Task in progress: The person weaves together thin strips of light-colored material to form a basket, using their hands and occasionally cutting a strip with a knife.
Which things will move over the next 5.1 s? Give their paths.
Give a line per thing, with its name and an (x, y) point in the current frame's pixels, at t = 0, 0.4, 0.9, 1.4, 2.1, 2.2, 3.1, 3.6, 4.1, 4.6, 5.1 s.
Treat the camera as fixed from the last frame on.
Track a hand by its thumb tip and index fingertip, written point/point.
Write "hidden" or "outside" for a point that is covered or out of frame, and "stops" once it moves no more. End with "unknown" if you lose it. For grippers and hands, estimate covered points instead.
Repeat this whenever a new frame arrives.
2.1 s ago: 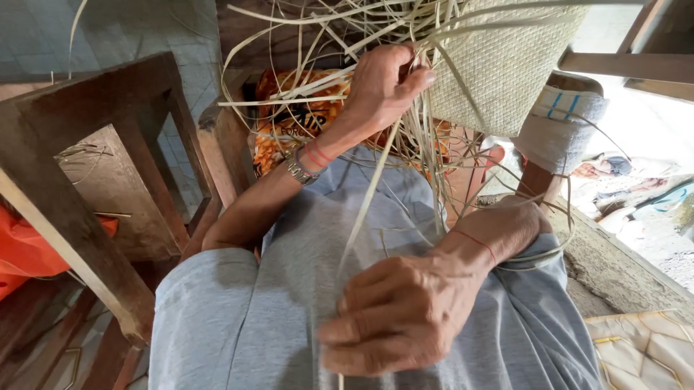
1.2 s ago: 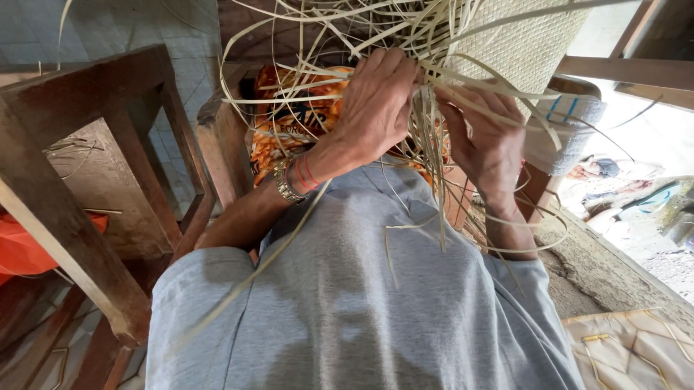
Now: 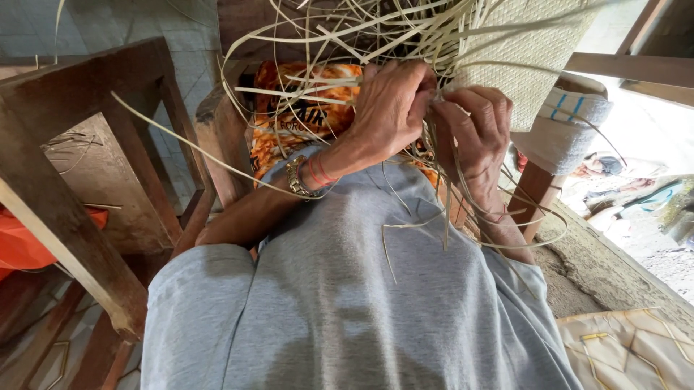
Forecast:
woven straw basket with loose strips: (501, 56) (507, 57) (505, 55) (505, 50) (512, 36) (516, 36) (513, 43) (517, 49) (517, 49) (511, 37) (508, 37)
left hand: (421, 95)/(427, 93) (419, 95)/(430, 92) (428, 90)/(438, 92) (426, 101)/(440, 84) (444, 93)/(438, 101) (441, 93)/(441, 93) (436, 84)/(440, 95) (441, 89)/(442, 81) (437, 95)/(445, 83) (451, 88)/(451, 84) (429, 79)/(432, 78)
right hand: (423, 110)/(441, 99) (440, 117)/(439, 121) (446, 127)/(441, 117) (461, 123)/(451, 128) (504, 63)/(499, 65) (467, 74)/(467, 71) (439, 105)/(453, 90) (460, 102)/(471, 116) (443, 110)/(459, 128) (466, 75)/(466, 78) (454, 64)/(459, 51)

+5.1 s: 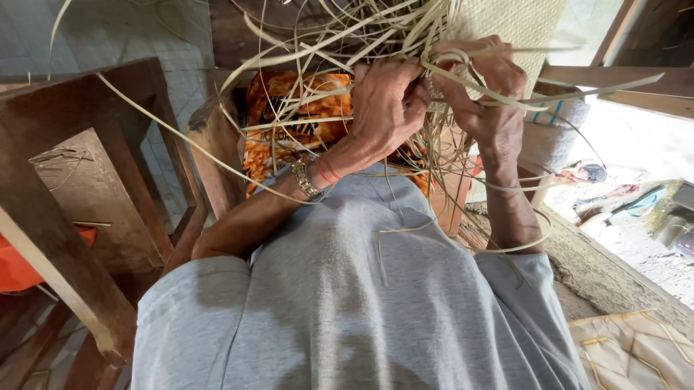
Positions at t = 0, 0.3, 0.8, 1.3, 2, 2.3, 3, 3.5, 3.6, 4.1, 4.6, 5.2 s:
woven straw basket with loose strips: (486, 43) (482, 51) (483, 53) (493, 34) (489, 40) (485, 44) (479, 48) (476, 39) (481, 35) (486, 45) (487, 66) (480, 62)
left hand: (416, 85)/(418, 85) (421, 77)/(428, 83) (419, 87)/(422, 80) (430, 100)/(434, 91) (414, 92)/(418, 95) (416, 93)/(420, 91) (424, 82)/(415, 92) (427, 87)/(424, 84) (424, 89)/(424, 84) (424, 80)/(426, 80) (427, 82)/(409, 91) (400, 98)/(396, 102)
right hand: (438, 69)/(442, 57) (440, 94)/(447, 97) (443, 106)/(452, 111) (460, 85)/(450, 95) (453, 85)/(455, 84) (447, 131)/(453, 114) (623, 75)/(566, 92) (444, 76)/(442, 70) (434, 74)/(437, 65) (423, 113)/(423, 119) (379, 140)/(383, 141) (386, 145)/(380, 141)

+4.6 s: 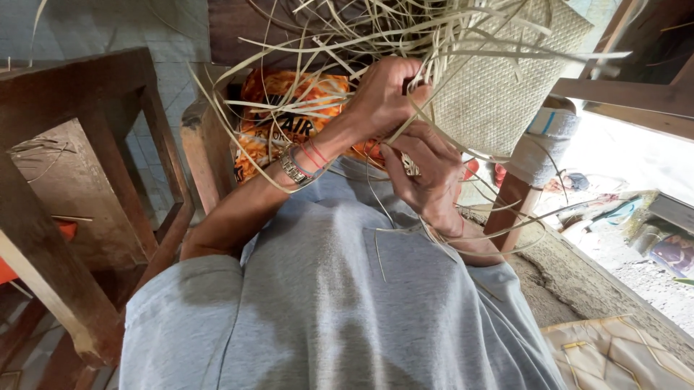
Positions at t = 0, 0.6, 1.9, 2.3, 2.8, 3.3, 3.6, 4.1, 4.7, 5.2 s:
woven straw basket with loose strips: (490, 76) (484, 71) (491, 53) (491, 58) (492, 60) (493, 62) (490, 62) (486, 64) (487, 58) (491, 58)
left hand: (430, 88)/(411, 96) (402, 103)/(398, 107) (402, 96)/(415, 91) (402, 106)/(415, 98) (416, 97)/(417, 100) (410, 108)/(421, 98) (408, 101)/(416, 100) (412, 95)/(414, 99) (409, 90)/(410, 102) (414, 88)/(414, 98)
right hand: (382, 144)/(386, 145) (387, 150)/(382, 145) (422, 97)/(429, 85) (415, 113)/(427, 112) (421, 104)/(434, 105) (425, 81)/(426, 88) (416, 73)/(418, 77) (419, 73)/(425, 74) (424, 95)/(426, 95) (433, 94)/(441, 84)

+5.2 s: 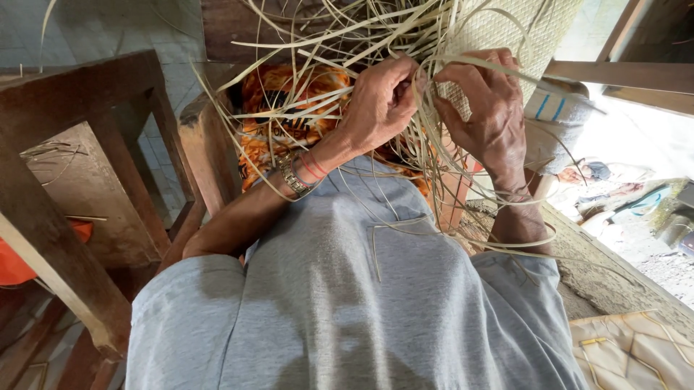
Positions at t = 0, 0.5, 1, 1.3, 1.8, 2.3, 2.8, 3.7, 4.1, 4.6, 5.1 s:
woven straw basket with loose strips: (493, 49) (497, 49) (485, 53) (487, 55) (496, 58) (492, 60) (489, 59) (487, 62) (502, 48) stops
left hand: (415, 83)/(416, 93) (420, 96)/(423, 96) (421, 81)/(423, 89) (424, 82)/(422, 85) (424, 92)/(428, 90) (424, 91)/(425, 85) (423, 85)/(426, 91) (442, 88)/(428, 79) (438, 77)/(438, 66) (435, 85)/(433, 79) (436, 80)/(445, 67)
right hand: (435, 89)/(442, 78) (429, 57)/(437, 61) (439, 82)/(449, 79) (434, 106)/(445, 106) (445, 111)/(445, 120) (474, 74)/(470, 91) (438, 99)/(443, 99) (495, 150)/(514, 133) (459, 75)/(462, 69) (448, 86)/(467, 65) (462, 99)/(472, 81)

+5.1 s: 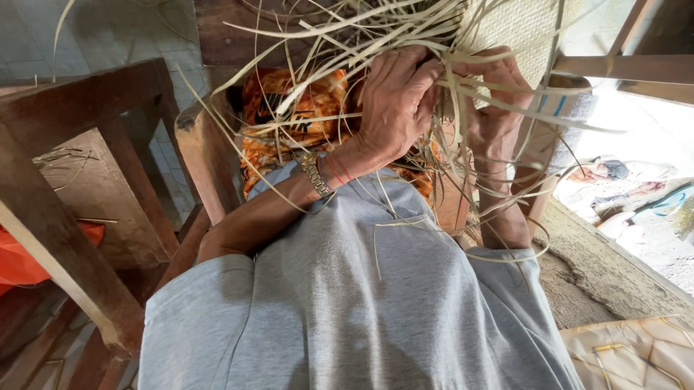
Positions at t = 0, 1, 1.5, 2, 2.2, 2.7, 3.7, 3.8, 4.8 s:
woven straw basket with loose strips: (501, 46) (497, 55) (497, 63) (492, 57) (494, 53) (501, 44) (507, 6) (518, 5) (496, 45)
left hand: (435, 79)/(443, 65) (443, 75)/(438, 69) (444, 73)/(416, 87) (432, 77)/(411, 82) (444, 68)/(404, 92) (448, 66)/(434, 49) (449, 81)/(444, 83) (451, 78)/(450, 82) (455, 73)/(454, 71)
right hand: (463, 98)/(472, 79) (422, 141)/(445, 128) (408, 211)/(404, 187) (454, 112)/(459, 111) (432, 92)/(439, 91) (448, 82)/(457, 82) (476, 75)/(480, 73) (478, 61)/(480, 65) outside

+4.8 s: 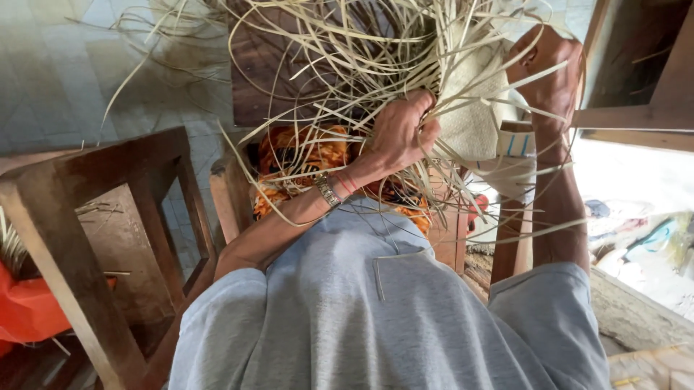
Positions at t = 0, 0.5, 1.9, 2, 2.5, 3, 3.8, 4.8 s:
woven straw basket with loose strips: (461, 92) (465, 96) (482, 93) stops
left hand: (432, 113)/(432, 113) (431, 109)/(427, 114) (400, 61)/(395, 44) (457, 121)/(466, 124) (517, 57)/(525, 34) (532, 96)/(525, 103) (529, 135)/(515, 136) (509, 144)/(504, 157)
right hand: (524, 38)/(522, 47) (545, 64)/(538, 68) (481, 123)/(473, 110) (497, 114)/(490, 98) (493, 120)/(482, 135) (470, 138)/(467, 149) (528, 138)/(518, 140) (504, 164)/(496, 164)

